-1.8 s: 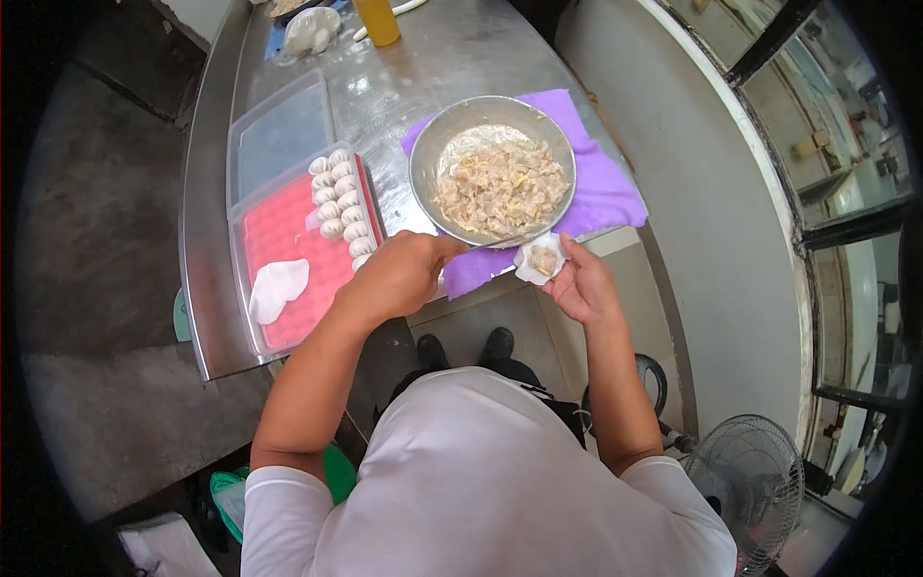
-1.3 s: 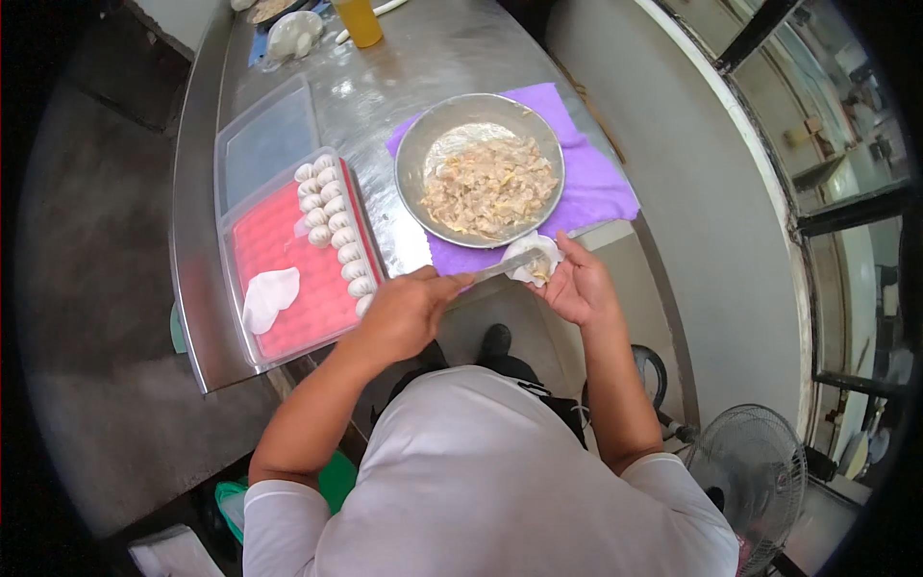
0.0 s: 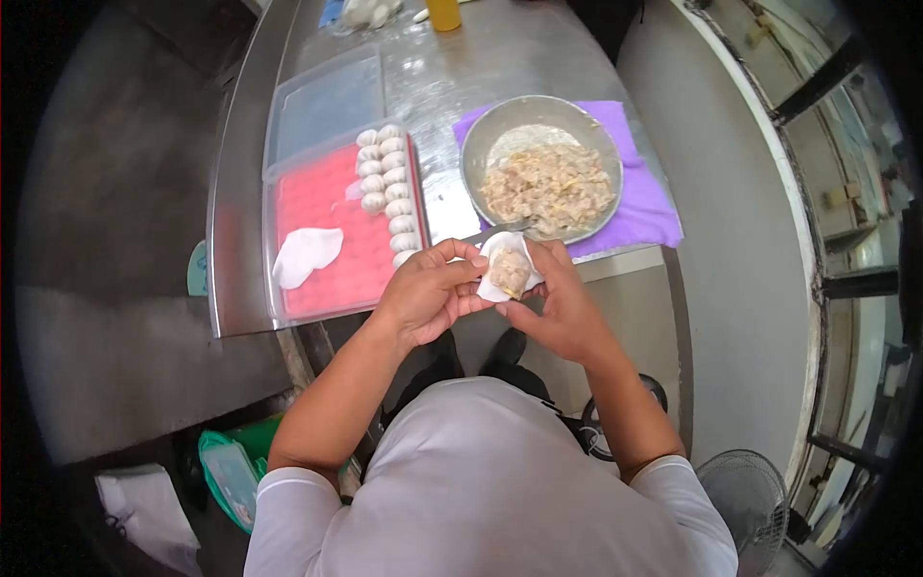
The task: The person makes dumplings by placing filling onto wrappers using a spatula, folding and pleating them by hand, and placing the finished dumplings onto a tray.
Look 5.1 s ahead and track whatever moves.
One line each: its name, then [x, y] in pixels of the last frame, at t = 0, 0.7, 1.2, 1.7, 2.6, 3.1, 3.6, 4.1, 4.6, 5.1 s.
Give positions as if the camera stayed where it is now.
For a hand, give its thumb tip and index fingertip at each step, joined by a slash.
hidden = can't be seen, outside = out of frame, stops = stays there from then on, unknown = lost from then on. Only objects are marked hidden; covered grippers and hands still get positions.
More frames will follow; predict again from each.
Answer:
white dumpling with filling: [508, 268] [324, 357] [273, 397] [245, 413] [289, 406] [310, 407] [286, 386] [252, 405] [229, 390] [233, 397]
left hand: [477, 254]/[484, 255] [302, 386]/[331, 328] [285, 427]/[301, 381] [271, 436]/[243, 385] [274, 396]/[283, 384] [301, 397]/[309, 389] [336, 417]/[345, 395] [271, 423]/[253, 387] [236, 402]/[236, 369] [247, 408]/[241, 383]
right hand: [507, 302]/[509, 247] [343, 379]/[338, 320] [271, 416]/[256, 371] [248, 428]/[235, 386] [303, 420]/[283, 394] [320, 423]/[303, 396] [298, 403]/[285, 374] [264, 424]/[247, 380] [243, 415]/[235, 375] [242, 410]/[239, 399]

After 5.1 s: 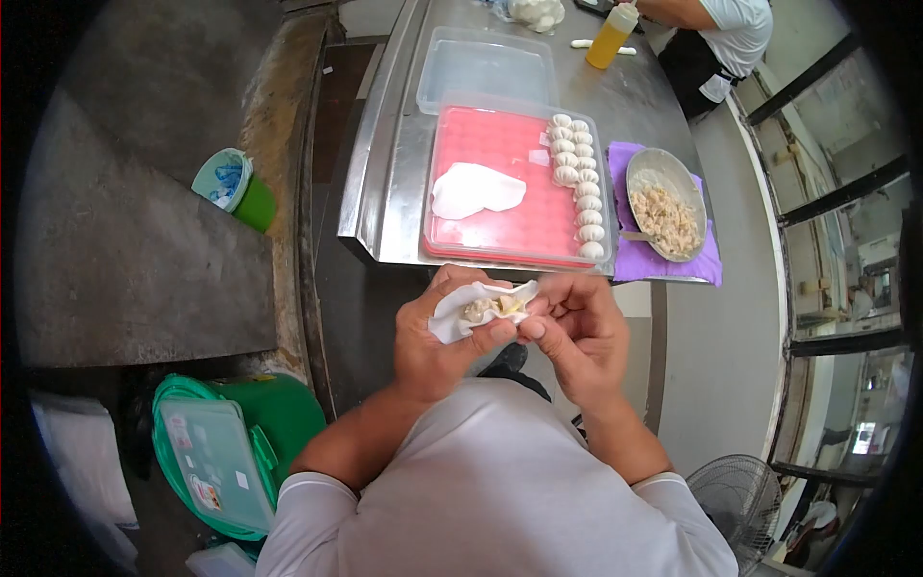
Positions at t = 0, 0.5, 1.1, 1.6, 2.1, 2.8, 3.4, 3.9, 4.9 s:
white dumpling with filling: [483, 309] [489, 334] [504, 341] [511, 344] [505, 332] [559, 314] [666, 277] [706, 265] [614, 200]
left hand: [507, 327]/[501, 291] [528, 362]/[520, 316] [537, 367]/[530, 326] [535, 364]/[529, 331] [533, 359]/[528, 326] [572, 335]/[569, 306] [664, 294]/[658, 266] [699, 268]/[695, 251] [601, 183]/[613, 183]
right hand: [534, 322]/[535, 306] [539, 338]/[537, 322] [551, 353]/[554, 342] [554, 349]/[557, 338] [543, 350]/[547, 339] [580, 329]/[583, 316] [675, 292]/[676, 278] [713, 266]/[711, 253] [633, 217]/[633, 192]

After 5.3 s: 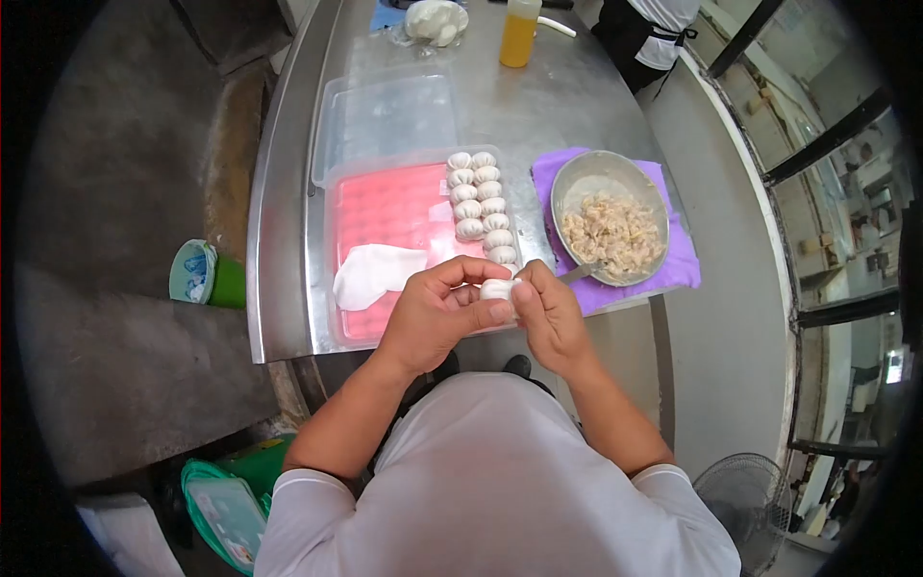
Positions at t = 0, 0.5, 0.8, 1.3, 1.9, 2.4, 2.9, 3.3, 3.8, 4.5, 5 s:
white dumpling with filling: [499, 293] [534, 300] [533, 307] [527, 310] [512, 302] [511, 295] [511, 285] [506, 281] [499, 275] [478, 272] [503, 289]
left hand: [502, 306]/[505, 271] [546, 311]/[541, 277] [543, 314]/[539, 283] [539, 319]/[536, 288] [526, 311]/[520, 281] [527, 306]/[522, 275] [523, 291]/[517, 264] [512, 285]/[508, 261] [503, 278]/[501, 252] [481, 274]/[475, 252] [510, 299]/[506, 271]
right hand: [517, 284]/[516, 304] [560, 271]/[554, 294] [553, 286]/[549, 303] [546, 291]/[537, 309] [531, 281]/[535, 295] [535, 268]/[527, 284] [533, 262]/[526, 283] [524, 259]/[519, 279] [516, 245]/[508, 259] [565, 264]/[562, 266] [527, 270]/[508, 289]

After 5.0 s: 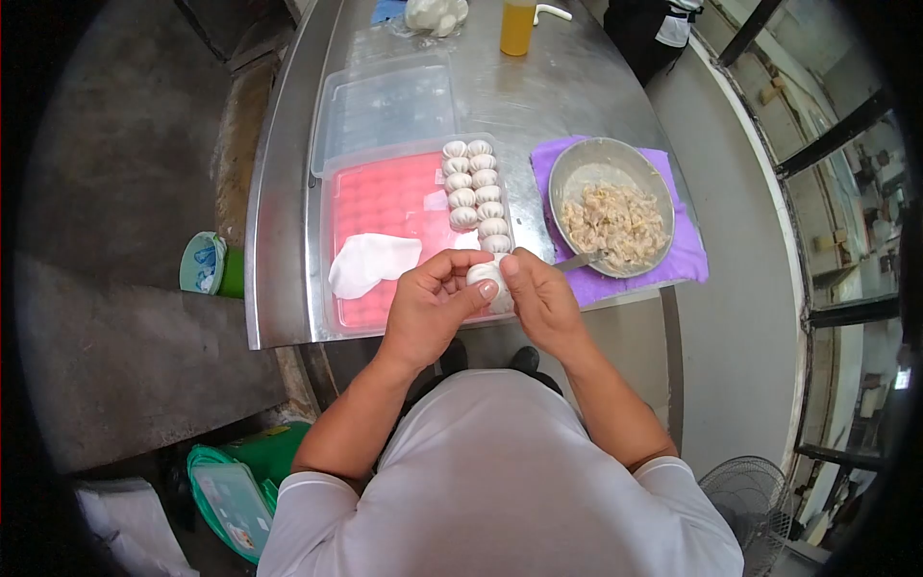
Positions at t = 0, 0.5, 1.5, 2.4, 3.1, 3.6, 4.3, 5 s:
white dumpling with filling: [486, 278] [445, 242] [463, 230] stops
stack of white dumpling wrappers: [371, 263] [371, 263] [371, 263] [354, 280] [374, 254] [369, 279] [360, 286] [362, 284]
left hand: [491, 288]/[490, 260] [447, 250]/[442, 229] [466, 244]/[450, 207] [370, 273]/[377, 249] [354, 245]/[351, 221] [378, 282]/[385, 256] [368, 253]/[384, 255] [367, 250]/[386, 253]
right hand: [510, 258]/[493, 278] [551, 290]/[546, 302] [542, 341]/[553, 334] [386, 257]/[382, 254] [406, 229]/[396, 225] [411, 245]/[406, 241] [394, 275]/[407, 272] [402, 274]/[404, 266]

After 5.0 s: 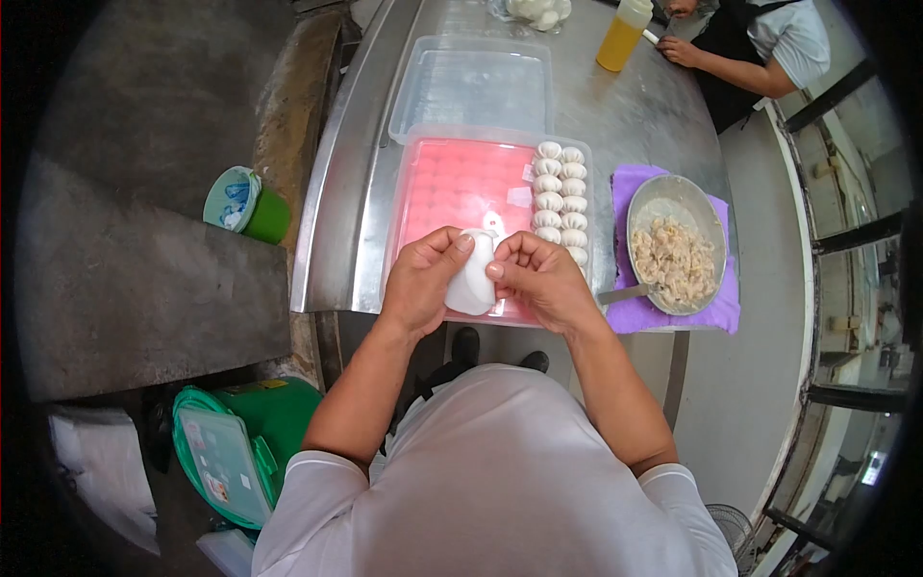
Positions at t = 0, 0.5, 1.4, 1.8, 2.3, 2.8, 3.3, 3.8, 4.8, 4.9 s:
stack of white dumpling wrappers: [470, 274] [471, 269] [483, 247] [465, 255] [468, 259] [469, 264] [471, 269] [472, 270] [477, 282] [477, 280]
left hand: [464, 235]/[480, 242] [481, 253]/[482, 238] [462, 259]/[466, 229] [472, 263]/[475, 235] [477, 270]/[481, 247] [474, 274]/[482, 250] [473, 280]/[485, 255] [471, 283]/[484, 256] [474, 296]/[488, 274] [473, 295]/[488, 273]
right hand: [495, 269]/[496, 260] [499, 266]/[497, 254] [536, 236]/[528, 222] [499, 269]/[503, 260] [492, 272]/[496, 265] [501, 266]/[498, 266] [499, 261]/[497, 271] [499, 266]/[495, 271] [509, 265]/[503, 278] [509, 263]/[504, 276]

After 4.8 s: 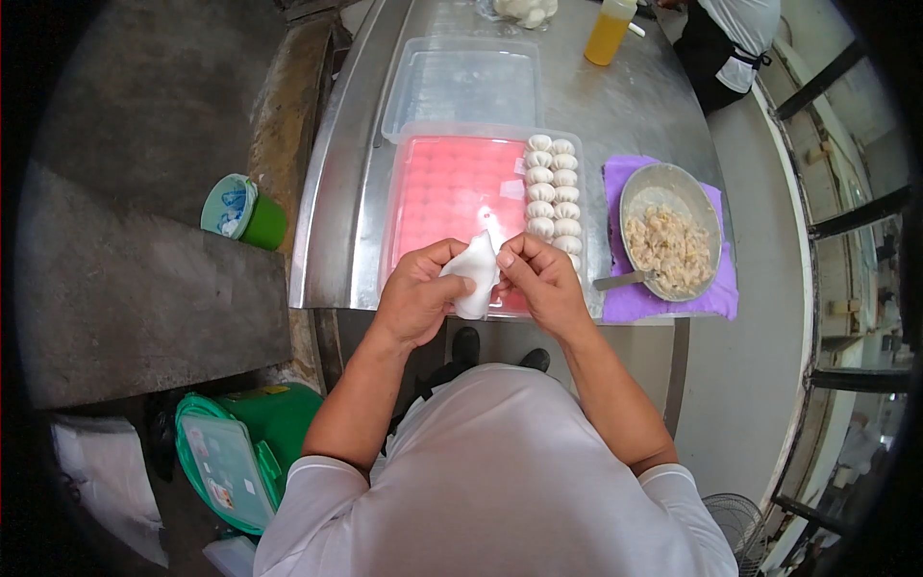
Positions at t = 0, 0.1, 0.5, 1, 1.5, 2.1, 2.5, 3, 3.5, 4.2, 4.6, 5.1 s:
metal spatula: [623, 278] [623, 278] [623, 278] [623, 278] [623, 278] [623, 278] [623, 278] [623, 278] [623, 278] [635, 276] [643, 300] [652, 313]
stack of white dumpling wrappers: [473, 274] [473, 273] [472, 268] [469, 262] [465, 260] [469, 262] [442, 244] [442, 221] stops
single white dumpling wrapper: hidden hidden hidden hidden hidden [498, 274] [502, 257] [531, 257] [644, 284] [682, 330] [685, 315] [683, 321]
left hand: [469, 284]/[483, 262] [469, 284]/[483, 262] [468, 277]/[479, 252] [465, 271]/[475, 244] [460, 266]/[468, 238] [460, 266]/[469, 241] [425, 233]/[433, 217] [495, 248]/[491, 219] [641, 315]/[650, 287] [641, 281]/[655, 270] [644, 312]/[668, 301] [655, 320]/[677, 307]
right hand: [503, 253]/[498, 266] [503, 251]/[498, 264] [507, 244]/[503, 260] [487, 266]/[491, 273] [492, 268]/[495, 273] [498, 252]/[496, 250] [527, 241]/[521, 234] [564, 232]/[552, 225] [672, 267]/[643, 263] [706, 320]/[690, 312] [708, 306]/[691, 293] [708, 310]/[687, 303]

